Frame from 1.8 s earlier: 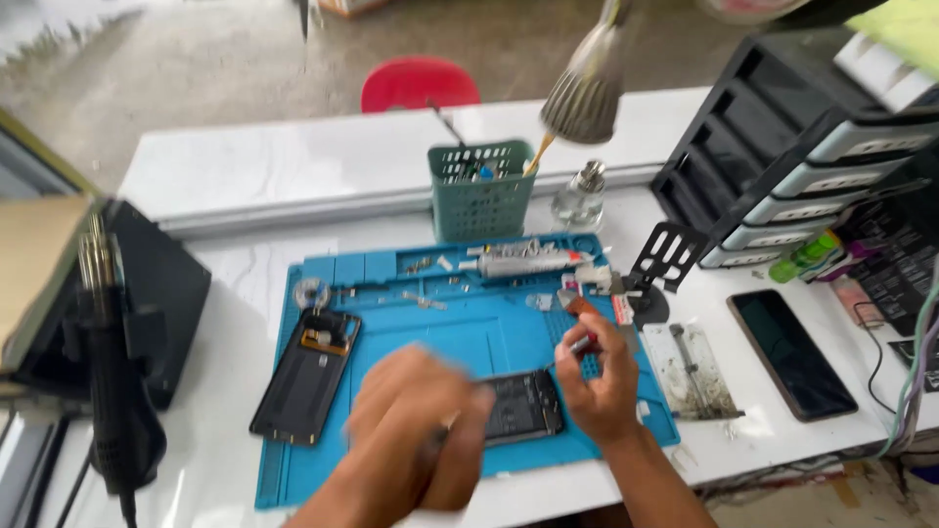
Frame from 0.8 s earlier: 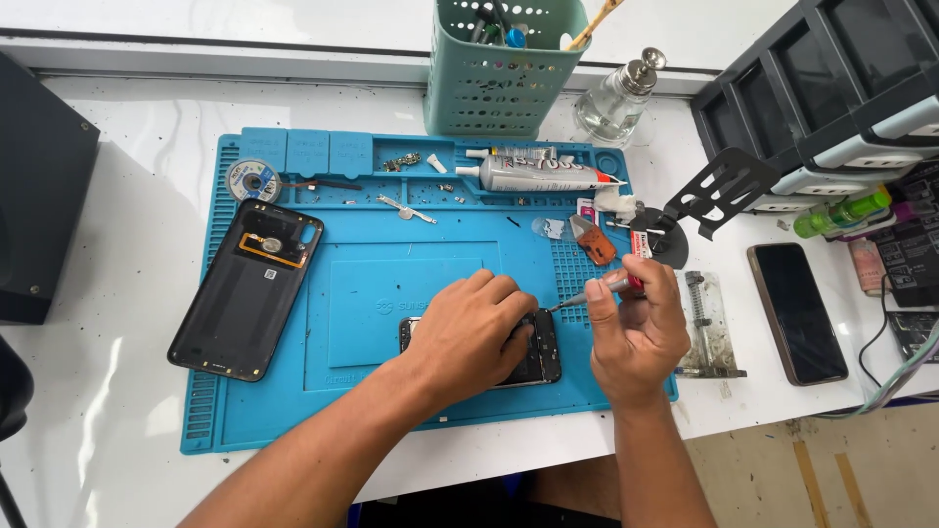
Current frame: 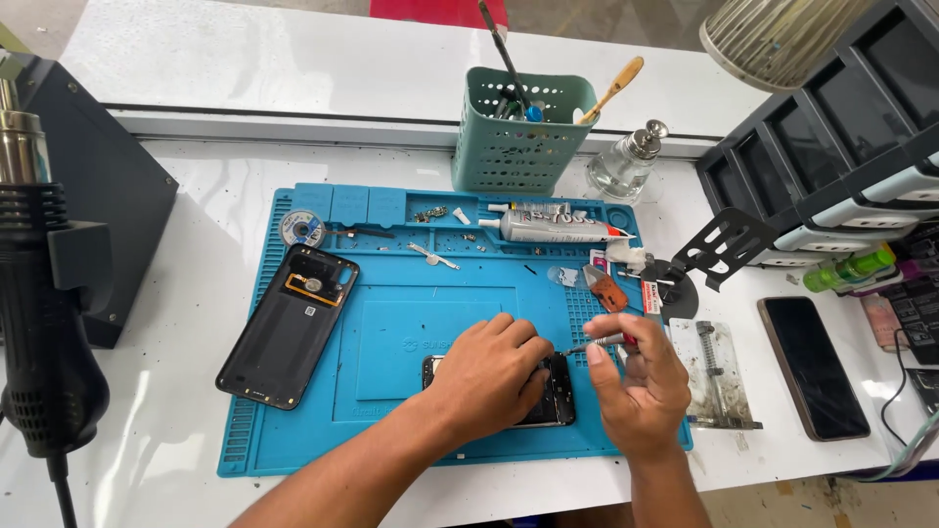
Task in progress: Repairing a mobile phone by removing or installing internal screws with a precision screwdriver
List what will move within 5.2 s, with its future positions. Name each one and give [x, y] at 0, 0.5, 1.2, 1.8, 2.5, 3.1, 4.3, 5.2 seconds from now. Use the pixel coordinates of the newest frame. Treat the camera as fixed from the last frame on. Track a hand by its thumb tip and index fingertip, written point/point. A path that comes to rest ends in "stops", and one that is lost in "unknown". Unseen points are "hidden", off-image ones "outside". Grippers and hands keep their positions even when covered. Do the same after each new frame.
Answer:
silver precision screwdriver with red cap: [602, 342] [608, 340] [614, 338] [615, 341] [623, 335] [620, 333] [615, 349] [593, 357]
left hand: [547, 370]/[545, 352] [547, 370]/[546, 351] [547, 371]/[545, 350] [547, 370]/[546, 350] [547, 369]/[545, 357] [543, 368]/[543, 357] [542, 356]/[538, 357] [480, 295]/[477, 301]
right hand: [600, 347]/[618, 317] [605, 348]/[625, 316] [612, 343]/[641, 317] [610, 343]/[646, 316] [614, 337]/[667, 306] [603, 343]/[665, 303] [602, 359]/[657, 313] [576, 366]/[617, 331]

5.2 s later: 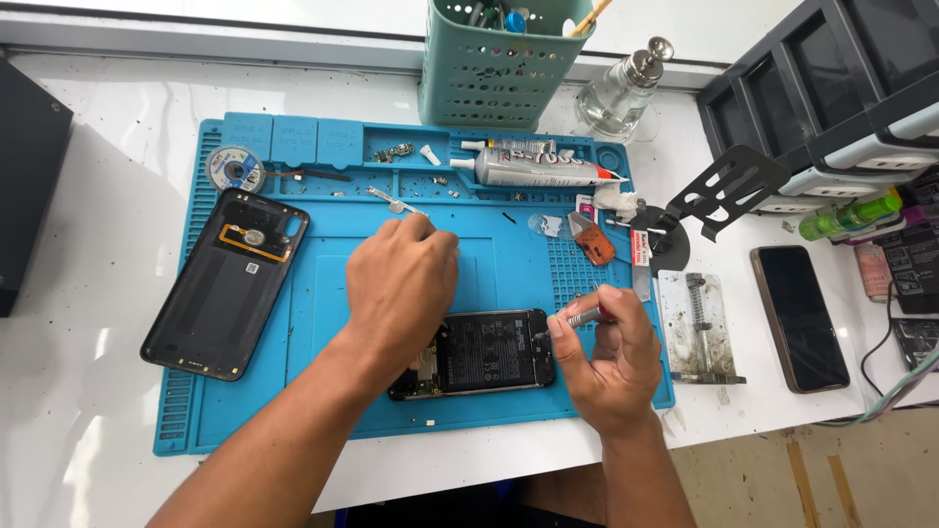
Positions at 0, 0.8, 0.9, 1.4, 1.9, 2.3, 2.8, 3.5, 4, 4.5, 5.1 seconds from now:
silver precision screwdriver with red cap: [578, 320] [589, 315] [585, 315] [588, 318] [588, 323] [591, 324] [594, 315] [591, 314] [593, 315] stops
left hand: [452, 251]/[449, 257] [440, 254]/[448, 239] [443, 258]/[461, 232] [535, 349]/[526, 334] [536, 350]/[531, 334] [539, 350]/[532, 335] [537, 351]/[532, 335] [538, 348]/[540, 330] [536, 347]/[538, 330] [527, 339]/[534, 333] [529, 341]/[537, 332]
right hand: [559, 329]/[606, 292] [560, 329]/[615, 284] [558, 332]/[612, 287] [569, 334]/[613, 285] [578, 333]/[612, 290] [572, 334]/[614, 295] [569, 329]/[620, 288] [575, 327]/[618, 282] [578, 321]/[621, 279] [589, 323]/[622, 276] [580, 325]/[625, 277]

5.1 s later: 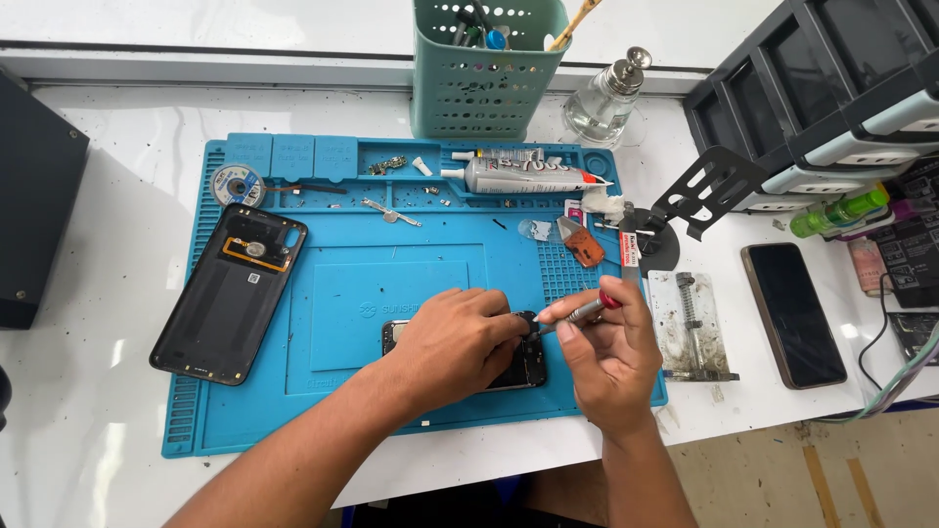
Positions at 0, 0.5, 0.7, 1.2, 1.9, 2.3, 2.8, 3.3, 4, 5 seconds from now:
silver precision screwdriver with red cap: [580, 312] [583, 308] [584, 308] [585, 311] [593, 310] [603, 303] [593, 314] [594, 313] [596, 312] [545, 335]
left hand: [517, 341]/[524, 332] [514, 339]/[518, 334] [515, 341]/[524, 330] [516, 341]/[525, 330] [520, 333]/[509, 332] [440, 250]/[434, 254] [507, 325]/[508, 301] [521, 374]/[520, 326] stops
right hand: [562, 323]/[602, 276] [554, 327]/[612, 272] [568, 327]/[610, 273] [568, 325]/[613, 273] [577, 320]/[636, 272] [590, 310]/[652, 267] [581, 318]/[629, 267] [582, 314]/[630, 267] [584, 310]/[632, 267] [542, 348]/[550, 318]

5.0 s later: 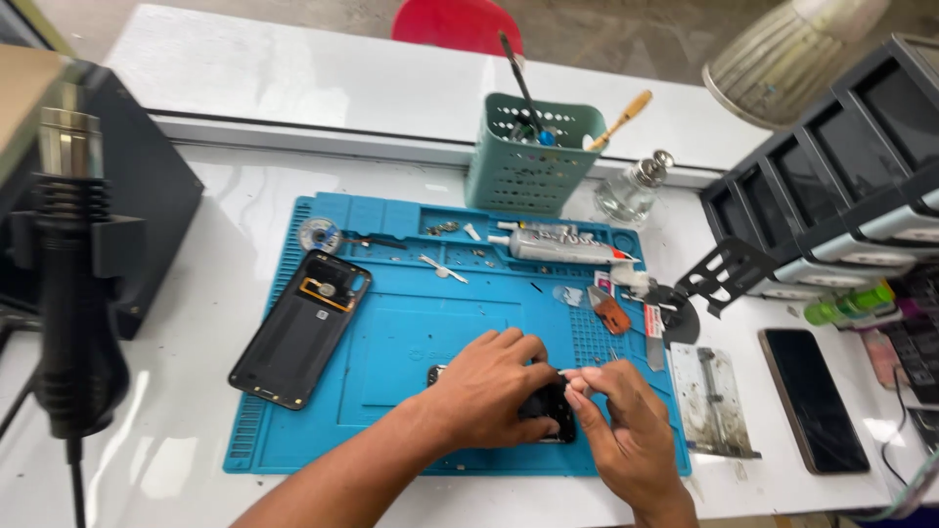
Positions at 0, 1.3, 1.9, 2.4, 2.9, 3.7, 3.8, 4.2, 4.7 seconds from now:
silver precision screwdriver with red cap: [581, 386] [614, 397] [625, 398] [617, 395] [611, 401] [621, 403] stops
left hand: [551, 429]/[551, 380] [574, 415]/[561, 415] [574, 419]/[568, 406] [573, 415]/[563, 412] [570, 412]/[558, 416] [576, 418]/[565, 413] stops
right hand: [578, 399]/[587, 370] [596, 411]/[636, 374] [610, 406]/[650, 376] [593, 406]/[640, 373] [597, 416]/[640, 376] [596, 418]/[653, 378] [598, 416]/[654, 382] [611, 407]/[666, 375] [613, 411]/[653, 373]

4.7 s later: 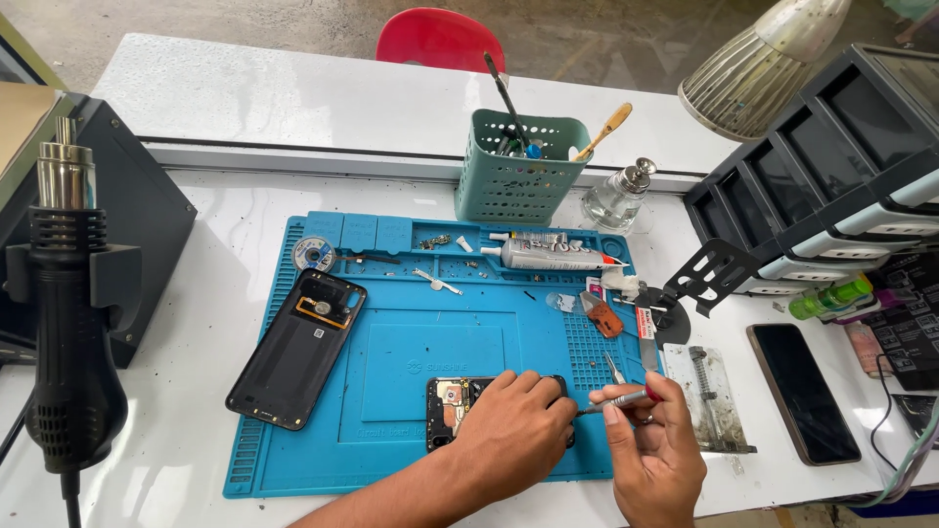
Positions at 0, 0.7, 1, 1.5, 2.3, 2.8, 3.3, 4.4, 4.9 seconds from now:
silver precision screwdriver with red cap: [618, 403] [632, 407] [634, 409] [640, 415] [649, 436] [634, 429] [623, 435] [632, 442] [633, 438]
left hand: [574, 425]/[566, 415] [573, 428]/[562, 421] [577, 440]/[562, 413] [580, 447]/[561, 413] [552, 391]/[554, 388] [501, 322]/[497, 321] [475, 320]/[475, 315] [554, 441]/[558, 431] [557, 447]/[548, 441]
right hand: [610, 413]/[647, 373] [606, 416]/[664, 383] [615, 418]/[672, 393] [619, 421]/[684, 402] [640, 442]/[713, 424] [621, 439]/[682, 410] [598, 440]/[661, 423] stops

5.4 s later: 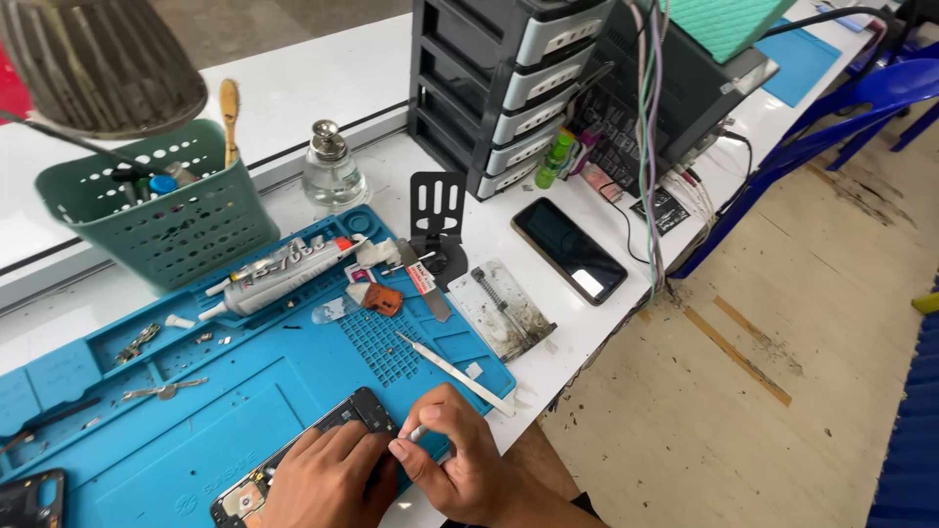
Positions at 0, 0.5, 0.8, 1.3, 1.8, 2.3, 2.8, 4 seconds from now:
silver precision screwdriver with red cap: [415, 434] [417, 433] [411, 442] [387, 446] [402, 452] [415, 440] [408, 451] [416, 445]
right hand: [402, 444]/[422, 405] [409, 451]/[425, 414] [409, 455]/[420, 427] [387, 460]/[385, 427] [396, 471]/[408, 436] [406, 452]/[413, 420] [397, 467]/[409, 435] [400, 460]/[433, 414]

